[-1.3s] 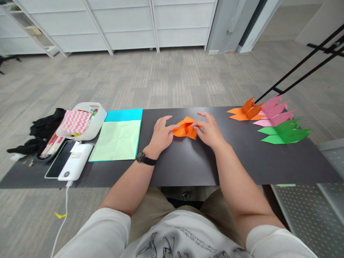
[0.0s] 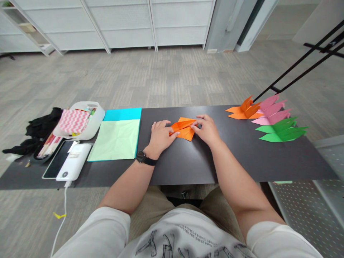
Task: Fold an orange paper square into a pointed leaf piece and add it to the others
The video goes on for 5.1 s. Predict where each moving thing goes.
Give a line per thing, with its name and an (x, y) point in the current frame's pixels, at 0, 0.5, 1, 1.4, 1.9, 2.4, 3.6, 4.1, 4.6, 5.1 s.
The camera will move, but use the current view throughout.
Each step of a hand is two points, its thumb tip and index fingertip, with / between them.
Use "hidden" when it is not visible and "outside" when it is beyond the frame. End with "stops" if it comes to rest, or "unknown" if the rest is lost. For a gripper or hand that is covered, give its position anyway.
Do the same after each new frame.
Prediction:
orange folded origami paper: (184, 129) (178, 128) (178, 127) (178, 127) (178, 126) (179, 128) (176, 126) (181, 123) stops
left hand: (178, 133)/(174, 136) (175, 132)/(172, 134) (174, 132)/(172, 133) (174, 133)/(174, 130) (174, 134)/(174, 134) (174, 135)/(175, 134) (169, 138)/(171, 131) (180, 140)/(180, 133) (178, 139)/(176, 130) (169, 133)/(170, 129)
right hand: (192, 126)/(192, 127) (192, 125)/(189, 125) (182, 135)/(177, 135) (181, 137)/(177, 138) (180, 138)/(178, 140) (183, 135)/(181, 136) (191, 129)/(185, 128) (189, 132)/(183, 131) (192, 130)/(186, 129) (192, 130)/(186, 130)

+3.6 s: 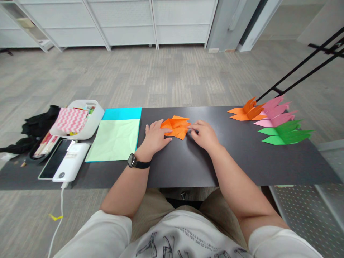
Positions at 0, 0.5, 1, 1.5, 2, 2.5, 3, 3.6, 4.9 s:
orange folded origami paper: (177, 127) (183, 124) (184, 122) (185, 122) (186, 122) (186, 122) (183, 119) (182, 121) (179, 119)
left hand: (170, 138)/(172, 132) (181, 142)/(181, 134) (179, 140)/(177, 131) (170, 134)/(171, 129) (170, 132)/(172, 131) (169, 132)/(170, 132) (182, 141)/(185, 132) (174, 138)/(173, 130) (181, 140)/(182, 129)

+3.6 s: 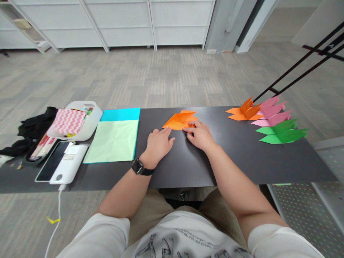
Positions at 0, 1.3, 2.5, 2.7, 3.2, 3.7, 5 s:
orange folded origami paper: (180, 121) (178, 120) (182, 129) (181, 129) (180, 130) stops
left hand: (172, 138)/(171, 131) (180, 140)/(180, 129) (174, 137)/(178, 133) (175, 137)/(178, 134) (173, 136)/(177, 133) (174, 136)/(176, 127) (178, 135)/(180, 133)
right hand: (188, 134)/(182, 129) (186, 134)/(184, 126) (197, 125)/(192, 125) (193, 127)/(187, 119) (188, 130)/(180, 125) (187, 132)/(179, 128) (187, 130)/(185, 128)

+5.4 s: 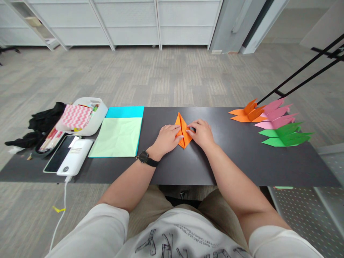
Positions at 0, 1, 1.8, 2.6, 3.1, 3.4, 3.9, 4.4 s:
orange folded origami paper: (183, 131) (184, 131) (185, 138) (186, 140) (187, 140) (187, 140) (186, 138) (182, 133)
left hand: (182, 136)/(182, 129) (183, 139)/(184, 133) (183, 148)/(186, 138) (185, 150)/(189, 139) (184, 150)/(189, 139) (185, 150)/(190, 139) (185, 148)/(189, 136) (183, 140)/(184, 130)
right hand: (188, 130)/(187, 128) (184, 144)/(188, 122) (190, 133)/(187, 127) (190, 129)/(187, 124) (191, 126)/(188, 120) (188, 128)/(184, 124) (190, 126)/(187, 119) (191, 131)/(185, 126)

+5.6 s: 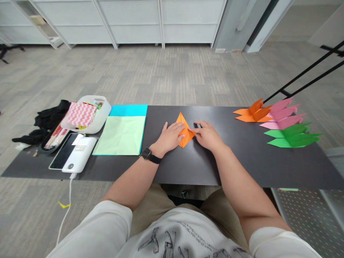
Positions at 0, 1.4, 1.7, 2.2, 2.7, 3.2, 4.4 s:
orange folded origami paper: (184, 131) (186, 132) (185, 131) (186, 122) (186, 127) (185, 126) (183, 124)
left hand: (182, 135)/(186, 128) (183, 135)/(188, 128) (184, 134)/(181, 117) (183, 124)/(182, 121) (177, 123)/(181, 124) (176, 129)/(184, 130) (177, 128)/(182, 129)
right hand: (198, 132)/(188, 129) (196, 130)/(193, 126) (191, 129)/(191, 130) (195, 123)/(193, 124) (196, 125)/(191, 125) (191, 133)/(187, 135) (202, 127)/(194, 119)

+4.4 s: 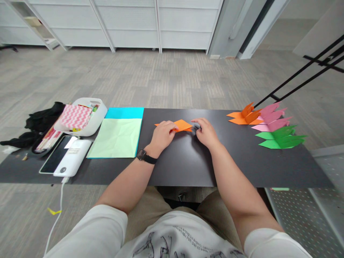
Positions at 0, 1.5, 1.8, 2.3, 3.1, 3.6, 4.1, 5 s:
orange folded origami paper: (179, 126) (183, 131) (184, 131) (184, 132) (184, 132) stops
left hand: (173, 130)/(178, 131) (178, 139)/(185, 138) (179, 143)/(185, 142) (180, 146)/(186, 140) (183, 144)/(187, 139) (184, 141)/(185, 136) (181, 138)/(186, 134) (184, 140)/(186, 134)
right hand: (197, 129)/(189, 122) (189, 136)/(186, 136) (189, 134)/(188, 134) (190, 133)/(189, 134) (188, 131)/(187, 129) (190, 130)/(193, 122) (189, 133)/(192, 122) (183, 142)/(190, 123)

